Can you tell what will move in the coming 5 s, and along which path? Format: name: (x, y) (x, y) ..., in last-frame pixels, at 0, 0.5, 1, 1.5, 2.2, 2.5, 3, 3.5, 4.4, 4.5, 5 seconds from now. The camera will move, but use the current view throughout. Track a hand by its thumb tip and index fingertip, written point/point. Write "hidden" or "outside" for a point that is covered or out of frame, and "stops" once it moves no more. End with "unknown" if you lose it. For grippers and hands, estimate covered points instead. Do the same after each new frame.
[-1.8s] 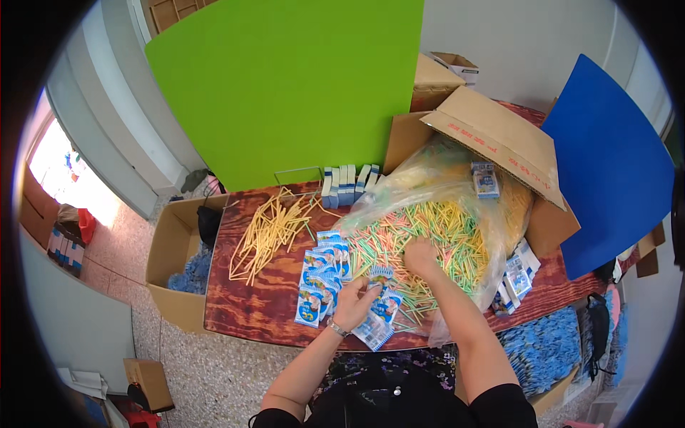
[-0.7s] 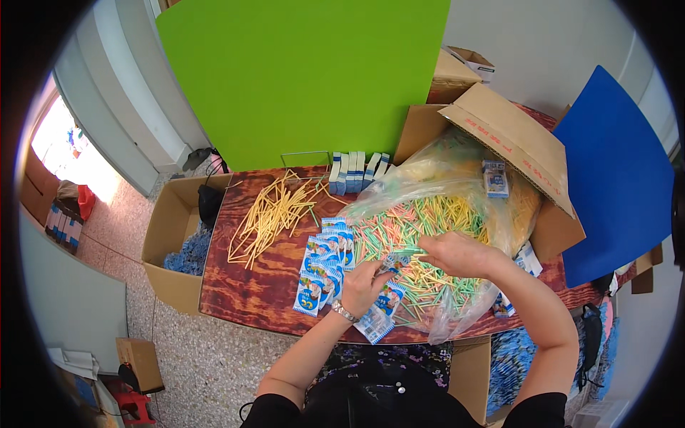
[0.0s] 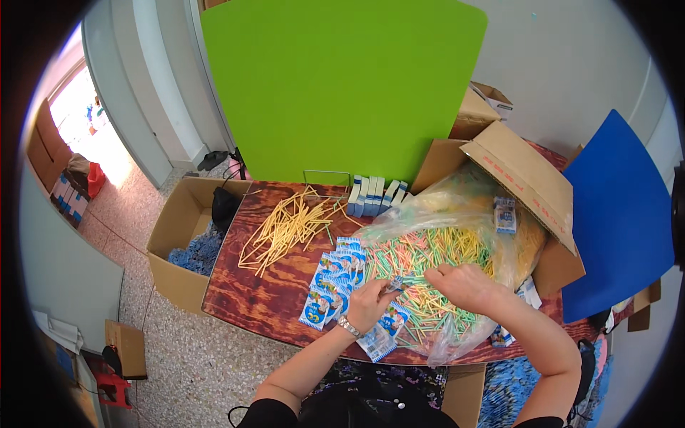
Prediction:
blue candy packet: (393, 287) (398, 291) (417, 287) (431, 277) (438, 260) (432, 255) (388, 299) (335, 291) hidden hidden hidden
stack of blue candy packets: (334, 281) (334, 281) (334, 281) (334, 281) (334, 281) (334, 281) (334, 281) (334, 281) (338, 282) (337, 282) (336, 307)
bunch of colorful candy straws: (415, 279) (422, 285) (427, 280) (440, 268) hidden hidden hidden hidden hidden hidden hidden
left hand: (398, 294)/(387, 284) (400, 298)/(393, 287) (415, 297)/(414, 278) (432, 291)/(429, 268) (437, 278)/(431, 253) (425, 280)/(419, 256) (381, 309)/(381, 289) (311, 318)/(294, 293) (338, 310)/(322, 289) (337, 308)/(323, 284) (335, 319)/(320, 286)
right hand: (443, 286)/(438, 278) (438, 293)/(441, 288) (440, 282)/(439, 271) (451, 266)/(450, 260) (467, 243)/(465, 235) (424, 282)/(423, 273) (402, 303)/(395, 288) (340, 299)/(340, 294) (350, 257)/(349, 248) (349, 259)/(347, 252) (349, 320)/(339, 287)

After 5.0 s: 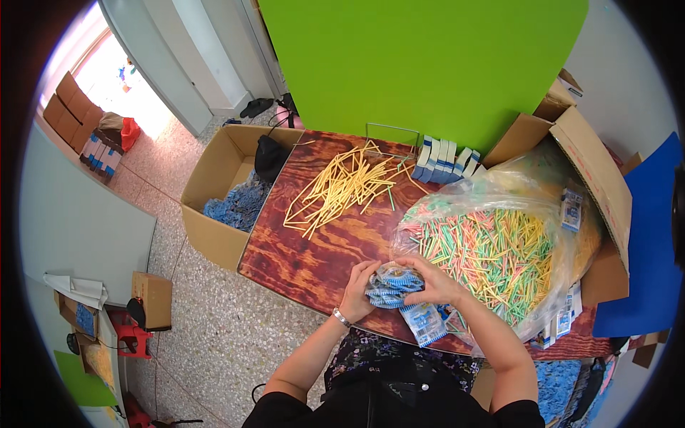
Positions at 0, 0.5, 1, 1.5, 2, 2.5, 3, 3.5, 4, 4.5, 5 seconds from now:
stack of blue candy packets: (393, 285) (392, 284) (390, 277) (387, 287) (386, 278) (387, 281) (460, 277) (535, 398) (508, 410) (523, 388) hidden
left hand: (385, 293)/(376, 257) (386, 297)/(366, 252) (391, 303)/(373, 254) (388, 306)/(376, 263) (389, 304)/(372, 260) (390, 295)/(373, 259) (440, 268)/(439, 245) (506, 394)/(533, 389) (485, 396)/(511, 385) (481, 393)/(500, 383) (478, 391)/(496, 382)
right hand: (404, 300)/(397, 262) (403, 299)/(396, 259) (399, 300)/(398, 250) (396, 302)/(393, 252) (398, 297)/(399, 245) (392, 297)/(391, 243) (435, 299)/(478, 266) (524, 391)/(524, 387) (503, 406)/(511, 412) (520, 379)/(527, 397) (501, 380)/(528, 379)

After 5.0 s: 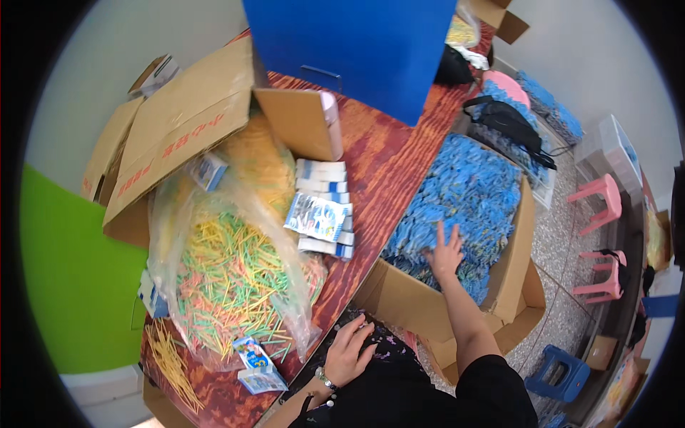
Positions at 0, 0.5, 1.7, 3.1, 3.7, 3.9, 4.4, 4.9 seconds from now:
left hand: (373, 347)/(371, 326) (339, 372)/(333, 357) (254, 360)/(243, 347) (250, 357)/(248, 359) (255, 359)/(255, 364) stops
right hand: (424, 256)/(439, 224) (441, 249)/(448, 216) (249, 356)/(237, 351) (237, 237)/(237, 224) (219, 240)/(224, 245) (237, 253)/(249, 248) (281, 253)/(286, 248) (228, 263)/(242, 250)

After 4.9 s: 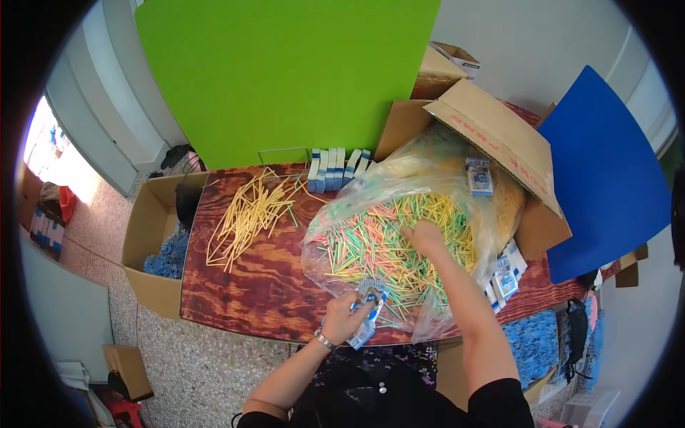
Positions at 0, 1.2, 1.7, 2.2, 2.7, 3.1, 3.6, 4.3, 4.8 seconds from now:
blue candy packet: (369, 296) (399, 305) (415, 304) (398, 289) (374, 292) (378, 292) (380, 294) (371, 283) (307, 279)
bunch of colorful candy straws: hidden (433, 235) (421, 258) (426, 256) (441, 260) (405, 286) (404, 287) hidden hidden
left hand: (373, 304)/(361, 305) (383, 307)/(385, 296) (403, 312)/(407, 302) (402, 300)/(402, 289) (375, 299)/(371, 290) (373, 298)/(378, 286) (370, 302)/(379, 286) (377, 295)/(373, 272) (303, 280)/(300, 276)
right hand: (407, 230)/(419, 233) (434, 222)/(430, 227) (427, 245)/(419, 242) (422, 260)/(424, 266) (447, 269)/(451, 266) (412, 297)/(425, 283) (415, 298)/(430, 295) (392, 277)/(391, 264) (381, 294)/(388, 286)

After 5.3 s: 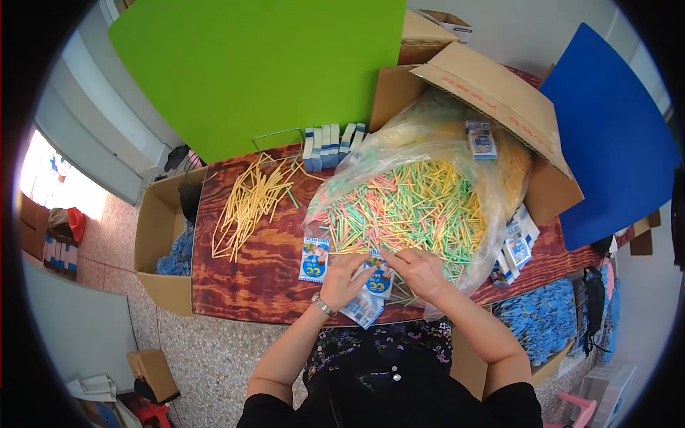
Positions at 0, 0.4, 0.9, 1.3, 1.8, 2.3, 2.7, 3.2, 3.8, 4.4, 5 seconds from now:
blue candy packet: (378, 276) (381, 273) (384, 266) (385, 267) (376, 261) (375, 258) (381, 258) (383, 260) (405, 268) (384, 255) (399, 247)
bunch of colorful candy straws: hidden hidden hidden hidden hidden (428, 188) (437, 209) (446, 217) (426, 232) (406, 248) (407, 243)
left hand: (372, 273)/(367, 254) (370, 266)/(367, 249) (381, 272)/(377, 257) (387, 272)/(380, 273) (379, 266)/(366, 269) (378, 264)/(363, 269) (385, 265)/(373, 266) (390, 269)/(375, 269) (408, 270)/(411, 257) (387, 262)/(381, 252) (401, 252)/(397, 237)
right hand: (402, 266)/(387, 251) (393, 261)/(397, 254) (397, 261)/(396, 249) (391, 259)/(391, 253) (403, 198)/(417, 197) (422, 191)/(429, 188) (433, 200)/(431, 207) (440, 201)/(434, 208) (420, 225)/(409, 231) (423, 258)/(424, 246) (426, 237)/(424, 234)

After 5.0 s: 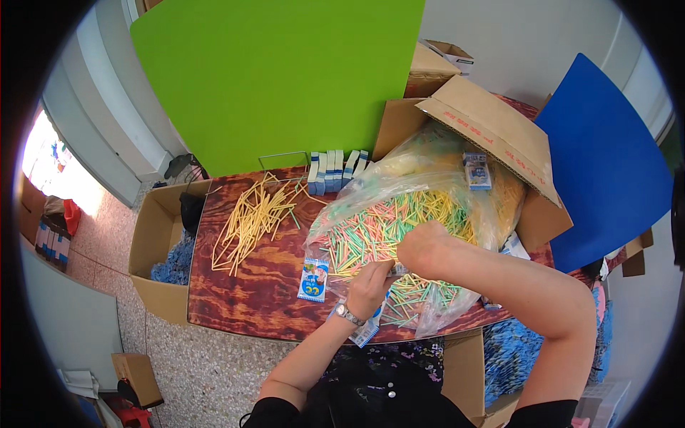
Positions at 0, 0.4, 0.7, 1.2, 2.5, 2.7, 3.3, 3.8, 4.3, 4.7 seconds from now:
blue candy packet: (393, 272) (382, 260) (319, 279) (315, 279) stops
blue candy packet: hidden hidden (368, 293) (368, 294) (373, 289) (369, 288) (385, 286) (384, 285) (386, 312) (373, 312)
blue candy packet: hidden hidden hidden hidden (303, 309) (303, 309) (312, 319) (320, 327) (387, 273) (380, 291)
left hand: (394, 276)/(391, 262) (382, 272)/(378, 265) (318, 284)/(318, 279) (317, 283)/(305, 266) (374, 296)/(369, 296) (375, 290)/(369, 288) (386, 298)/(380, 296) (394, 304)/(391, 302) (372, 313)/(380, 303) (363, 299)/(367, 290)
right hand: (418, 263)/(417, 260) (423, 236)/(418, 216) (431, 242)/(425, 233) (382, 287)/(391, 282) (383, 287)/(386, 279) (374, 269)/(367, 260) (302, 316)/(305, 315) (313, 320)/(311, 316) (397, 263)/(399, 258) (389, 287)/(392, 277)

